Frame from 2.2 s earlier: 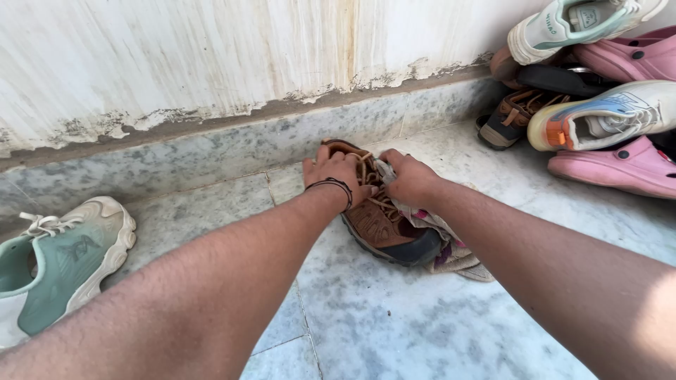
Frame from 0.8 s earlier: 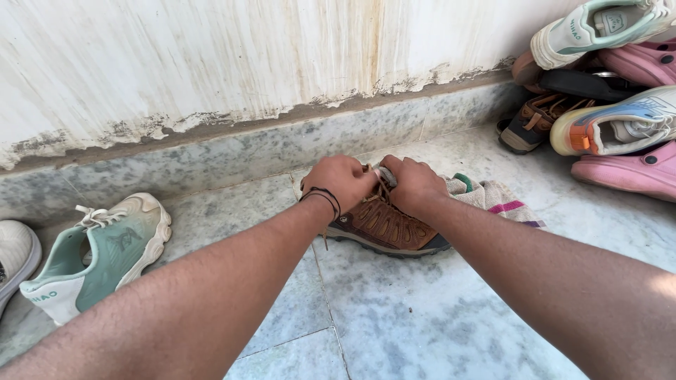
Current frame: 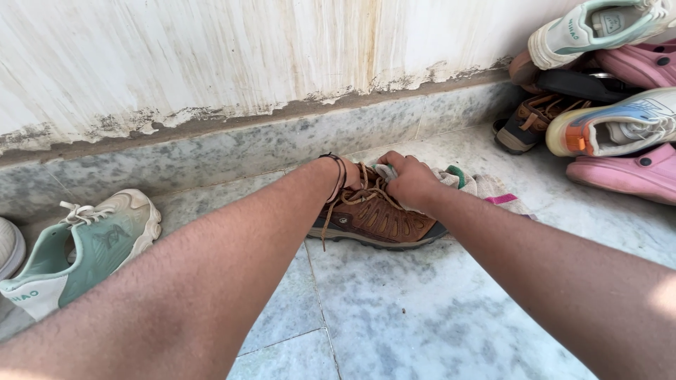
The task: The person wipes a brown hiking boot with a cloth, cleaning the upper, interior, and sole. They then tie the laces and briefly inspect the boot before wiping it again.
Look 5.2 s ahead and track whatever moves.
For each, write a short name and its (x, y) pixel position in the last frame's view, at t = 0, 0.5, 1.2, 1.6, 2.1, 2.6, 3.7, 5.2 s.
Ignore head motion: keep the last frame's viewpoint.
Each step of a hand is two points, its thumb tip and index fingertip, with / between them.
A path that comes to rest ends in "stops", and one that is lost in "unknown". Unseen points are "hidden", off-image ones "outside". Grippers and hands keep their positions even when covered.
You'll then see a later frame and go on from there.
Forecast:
beige striped cloth: (469, 187) (464, 198) (459, 197) (452, 192) (452, 192) (455, 193) (452, 192) (442, 205)
left hand: (356, 178)/(352, 187) (353, 174)/(357, 182) (365, 174)/(349, 178) (362, 166)/(363, 186) (361, 167)/(360, 183) (362, 169)/(347, 178) (358, 166)/(356, 188) (382, 191)/(355, 186)
right hand: (394, 189)/(380, 167) (364, 183)/(360, 175) (402, 170)/(393, 181) (370, 188)/(366, 188) (386, 195)/(380, 192) (400, 197)/(395, 197) (391, 202)/(386, 191) (402, 148)/(396, 150)

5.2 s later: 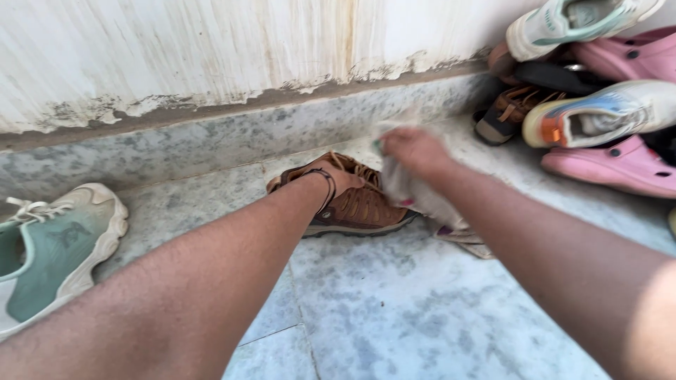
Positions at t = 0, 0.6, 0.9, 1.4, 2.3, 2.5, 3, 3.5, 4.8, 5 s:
beige striped cloth: (425, 198) (461, 194) (449, 207) (446, 206) (458, 229) (464, 231) (457, 231) (439, 233) stops
right hand: (384, 140)/(379, 142) (368, 162)/(375, 166) (374, 159)/(383, 165) (399, 155)/(398, 164) (406, 180)/(429, 168) (413, 183)/(436, 171) (400, 179)/(417, 175) (375, 181)/(384, 170) (390, 186)/(400, 176) (376, 180)/(383, 173)

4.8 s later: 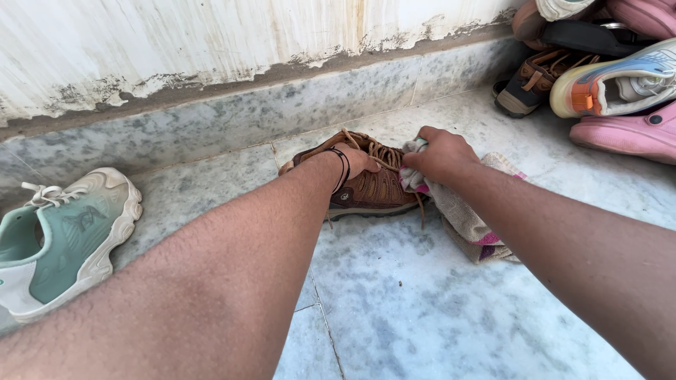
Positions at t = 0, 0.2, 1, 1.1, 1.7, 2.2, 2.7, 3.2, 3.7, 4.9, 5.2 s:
beige striped cloth: (462, 209) (458, 210) (448, 206) (444, 209) (472, 214) (437, 198) (463, 212) (469, 210) (470, 211) (436, 212) (444, 212)
left hand: (379, 167)/(352, 158) (379, 167)/(354, 159) (377, 167)/(362, 167) (376, 168)/(359, 165) (379, 167)/(356, 161) (381, 168)/(373, 159) (380, 168)/(359, 165) stops
right hand: (404, 162)/(414, 151) (389, 155)/(396, 148) (385, 153)/(390, 140) (380, 156)/(382, 140) (419, 161)/(428, 149) (370, 120)/(376, 131) (402, 148)/(416, 159) (416, 147)/(436, 157) (416, 148)/(436, 159) (372, 140)/(376, 139) (379, 148)/(390, 138)

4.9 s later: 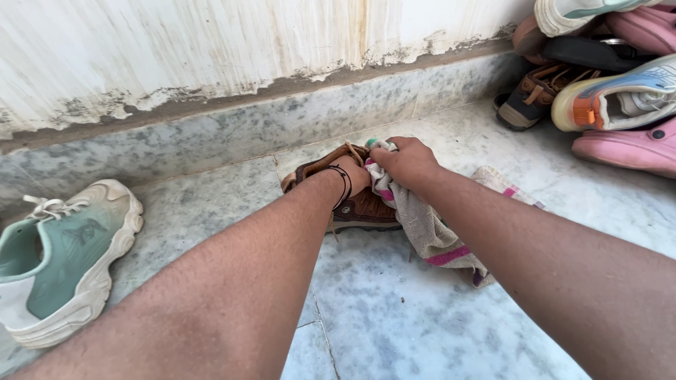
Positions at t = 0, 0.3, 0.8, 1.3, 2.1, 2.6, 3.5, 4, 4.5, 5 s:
brown hiking boot: (355, 190) (355, 189) (358, 190) (356, 190) (355, 190) (355, 190) (355, 188) (357, 189) (355, 189) (373, 200)
beige striped cloth: (435, 224) (444, 224) (466, 227) (463, 226) (464, 237) (438, 230) (439, 229) (467, 236) (468, 226) (495, 233)
left hand: (379, 180)/(360, 178) (380, 180)/(361, 178) (382, 182)/(359, 177) (382, 181)/(360, 179) (381, 180)/(359, 176) (378, 180)/(358, 176) (375, 178)/(362, 177) (382, 180)/(360, 176) (380, 178)/(366, 176) (392, 178)/(372, 177)
right hand: (372, 152)/(377, 151) (380, 161)/(391, 151) (405, 177)/(419, 161) (402, 172)/(413, 167) (408, 179)/(417, 168) (372, 147)/(375, 157) (383, 155)/(388, 164) (416, 175)/(427, 170) (383, 176)/(389, 151) (448, 154)/(454, 149)

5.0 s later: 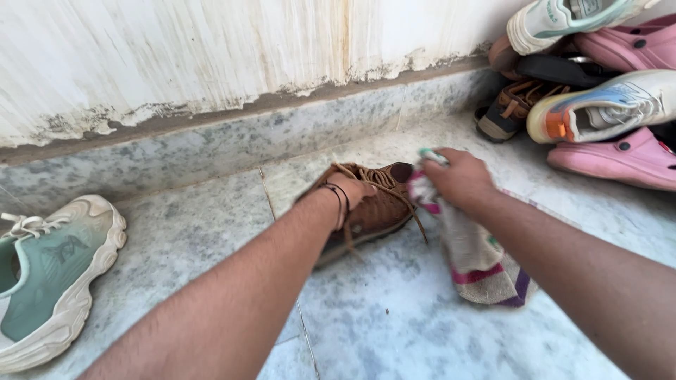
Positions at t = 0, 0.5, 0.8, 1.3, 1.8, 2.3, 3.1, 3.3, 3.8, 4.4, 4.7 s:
brown hiking boot: (357, 211) (353, 211) (349, 215) (340, 220) (343, 221) (365, 210) (374, 218) (378, 218) (377, 217) stops
beige striped cloth: (473, 241) (473, 225) (475, 227) (451, 241) (449, 239) (471, 225) (453, 229) (456, 227) (448, 238) (455, 236) (457, 237)
left hand: (375, 189)/(356, 189) (373, 185)/(369, 190) (381, 182)/(365, 184) (342, 188)/(351, 192) (331, 189)/(353, 151) (346, 177)/(342, 175) (357, 176)/(349, 170) (358, 174)/(355, 176) (359, 173)/(354, 173) (366, 174)/(365, 175) (367, 173)/(364, 173)
right hand: (426, 166)/(432, 161) (400, 200)/(402, 172) (402, 201)/(404, 173) (389, 182)/(391, 173) (390, 183)/(391, 171) (410, 148)/(413, 151) (381, 190)/(372, 180) (386, 204)/(374, 190) (379, 202)/(381, 202) (389, 174)/(384, 187) (390, 178)/(381, 189)

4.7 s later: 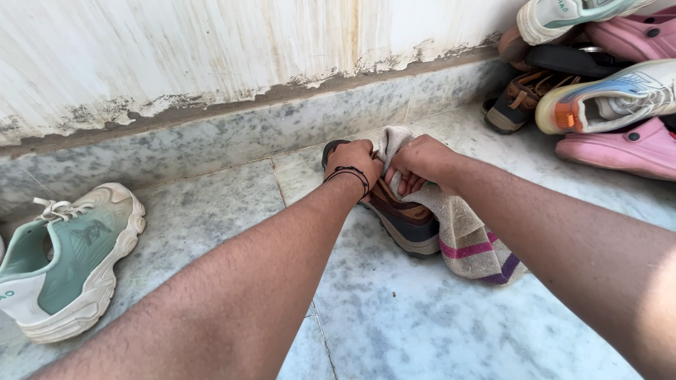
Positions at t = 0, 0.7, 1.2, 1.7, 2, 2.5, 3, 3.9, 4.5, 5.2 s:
beige striped cloth: (465, 226) (465, 220) (470, 220) (450, 220) (445, 230) (441, 234) (450, 233) (453, 231) (445, 237) (448, 234)
left hand: (377, 163)/(373, 163) (378, 164)/(374, 159) (378, 161)/(374, 160) (355, 158)/(368, 154) (357, 164)/(369, 152) (350, 161)/(366, 152) (363, 161)/(365, 151) stops
right hand: (399, 167)/(390, 179) (402, 160)/(397, 167) (398, 178)/(400, 163) (384, 176)/(389, 171) (375, 202)/(382, 196) (377, 197)/(376, 183) (375, 199)/(378, 190) (382, 186)/(386, 189) (382, 201)/(381, 191) (387, 196)/(383, 191)

